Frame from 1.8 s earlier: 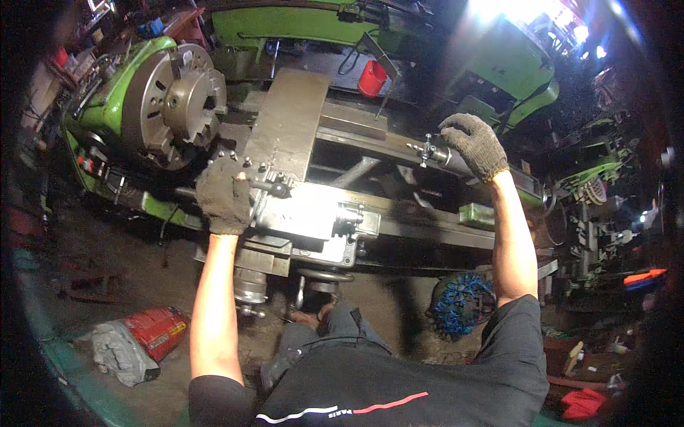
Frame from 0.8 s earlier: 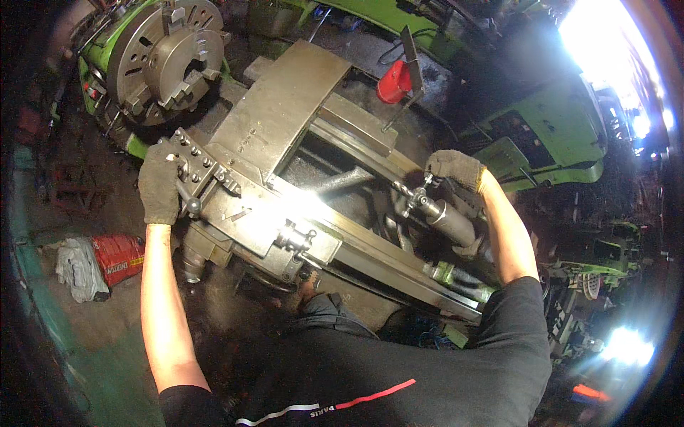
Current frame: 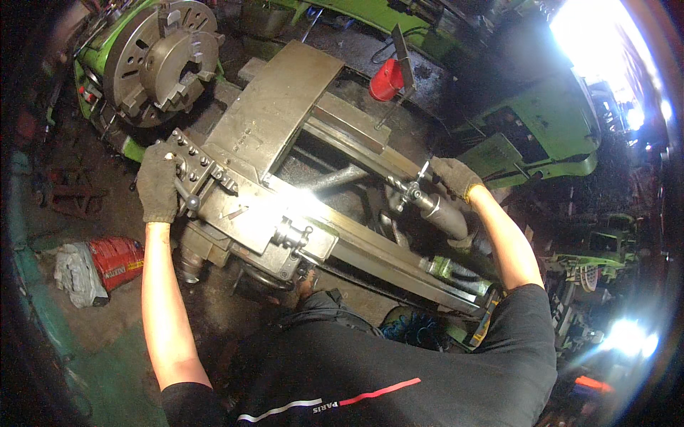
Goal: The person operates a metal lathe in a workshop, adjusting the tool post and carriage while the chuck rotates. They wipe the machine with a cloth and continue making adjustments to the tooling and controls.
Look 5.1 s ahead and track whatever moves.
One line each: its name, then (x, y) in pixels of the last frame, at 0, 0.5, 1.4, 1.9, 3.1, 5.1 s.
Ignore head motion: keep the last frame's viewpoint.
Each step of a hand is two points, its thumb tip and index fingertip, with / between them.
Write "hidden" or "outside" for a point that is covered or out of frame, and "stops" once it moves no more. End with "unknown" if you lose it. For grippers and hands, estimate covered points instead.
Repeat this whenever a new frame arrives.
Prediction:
L-shaped steel hex key: (424, 168) (424, 167) (422, 166) (470, 214) (352, 189) (346, 197)
right hand: (433, 160)/(434, 167) (430, 162)/(433, 165) (427, 161)/(422, 165) (483, 194)/(469, 185) (395, 189)/(391, 176) (400, 189)/(392, 185)

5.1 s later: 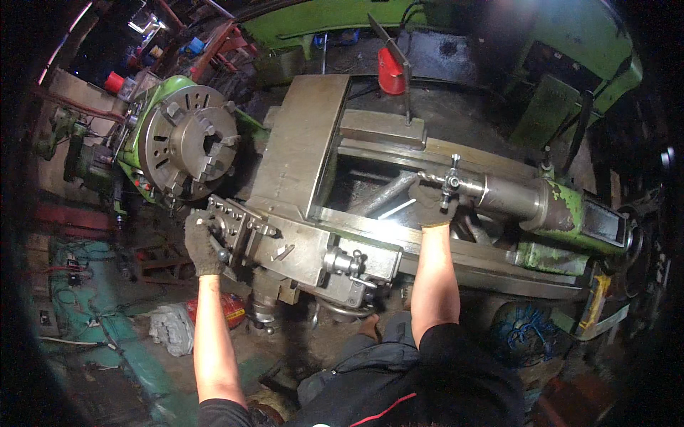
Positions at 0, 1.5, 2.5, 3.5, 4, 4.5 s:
L-shaped steel hex key: (400, 207) (403, 185) hidden (377, 191) (375, 184) hidden
left hand: (203, 219)/(210, 215) (204, 213)/(210, 210) (427, 196)/(415, 157) (427, 188)/(428, 178) (431, 180)/(426, 177) (431, 179)/(425, 178)
right hand: (455, 181)/(445, 179) (413, 172)/(425, 161) (424, 189)/(406, 173) (417, 194)/(404, 178) stops

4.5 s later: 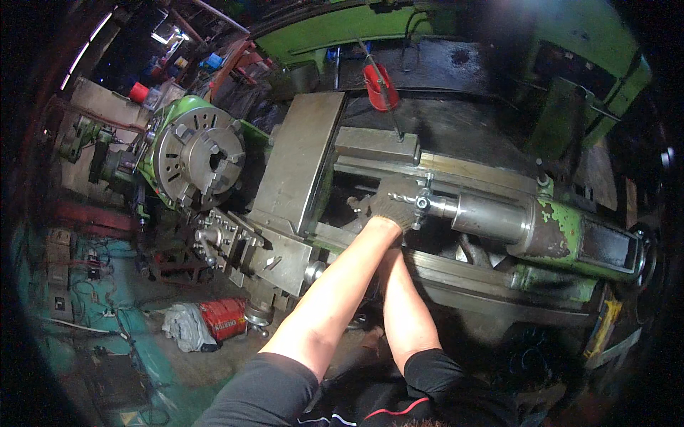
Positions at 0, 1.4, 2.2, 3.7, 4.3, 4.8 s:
L-shaped steel hex key: hidden (430, 248) (460, 194) (472, 189) (474, 170) (480, 176)
left hand: (417, 197)/(412, 196) (397, 244)/(395, 229) (419, 248)/(417, 239) (462, 198)/(455, 191) (461, 172)/(466, 163) (463, 166)/(463, 160)
right hand: (402, 212)/(389, 199) (435, 260)/(439, 259) (475, 203)/(473, 190) (461, 199)/(491, 186) (472, 195)/(495, 184) (481, 196)/(494, 178)

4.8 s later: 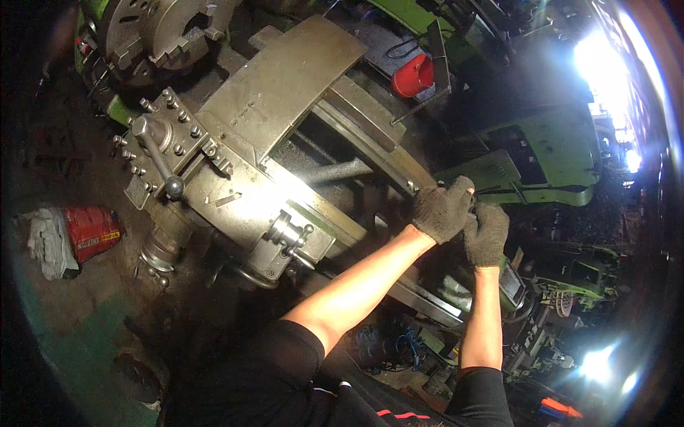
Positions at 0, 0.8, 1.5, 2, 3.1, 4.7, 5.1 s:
left hand: (468, 191)/(467, 185) (445, 195)/(443, 180) (474, 182)/(466, 184) (475, 182)/(466, 183) (476, 181)/(466, 185) (474, 196)/(468, 189) (394, 157)/(394, 150)
right hand: (463, 216)/(474, 207) (461, 217)/(474, 213) (465, 215)/(473, 212) (462, 218)/(471, 215) (462, 221)/(471, 218) (457, 230)/(464, 226) (449, 208)/(451, 195)

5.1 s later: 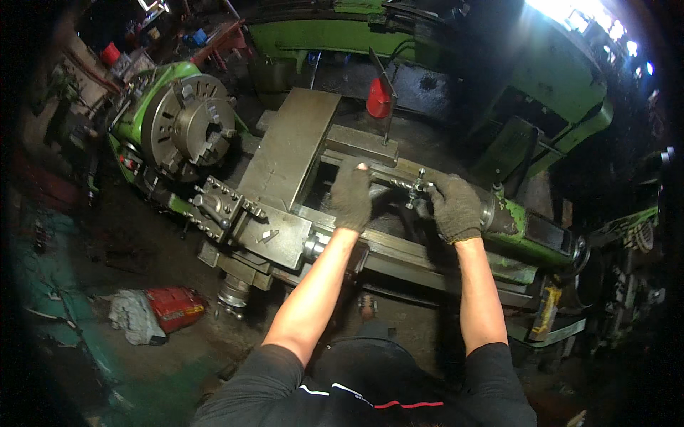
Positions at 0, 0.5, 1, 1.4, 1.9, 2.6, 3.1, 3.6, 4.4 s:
L-shaped steel hex key: hidden (397, 266) (372, 223) (363, 220) (373, 225) (380, 227) (389, 228) (376, 227) (379, 224)
left hand: (361, 167)/(364, 163) (265, 187)/(254, 178) (229, 196)/(219, 202) stops
right hand: (430, 186)/(430, 175) (409, 223)/(398, 221) (394, 202)/(384, 196) (406, 202)/(395, 194) (409, 188)/(395, 186) (407, 188)/(400, 186) (401, 204)/(396, 204) (393, 201)/(387, 203) (412, 207)/(393, 205)

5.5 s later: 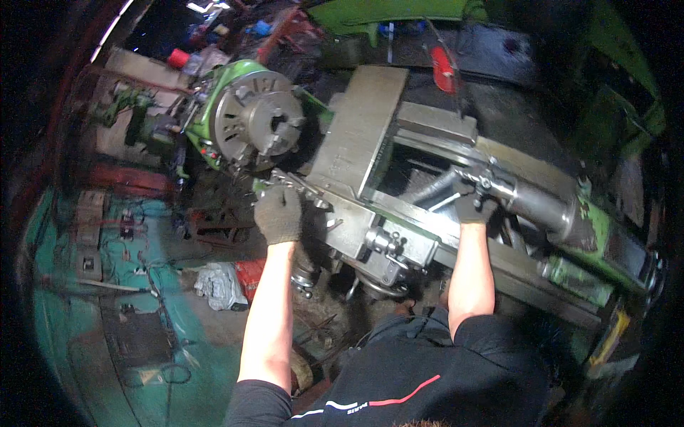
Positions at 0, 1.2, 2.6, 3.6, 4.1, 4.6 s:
L-shaped steel hex key: (446, 201) (447, 193) (468, 217) (479, 212) (502, 229) hidden
left hand: (293, 187)/(289, 194) (299, 185)/(295, 191) (297, 183)/(293, 190) (495, 181)/(494, 179) (508, 180)/(508, 172) (499, 182)/(497, 175)
right hand: (500, 180)/(490, 170) (485, 181)/(478, 168) (488, 183)/(480, 186) (454, 218)/(450, 212) (470, 214)/(462, 214) (463, 221)/(459, 230)

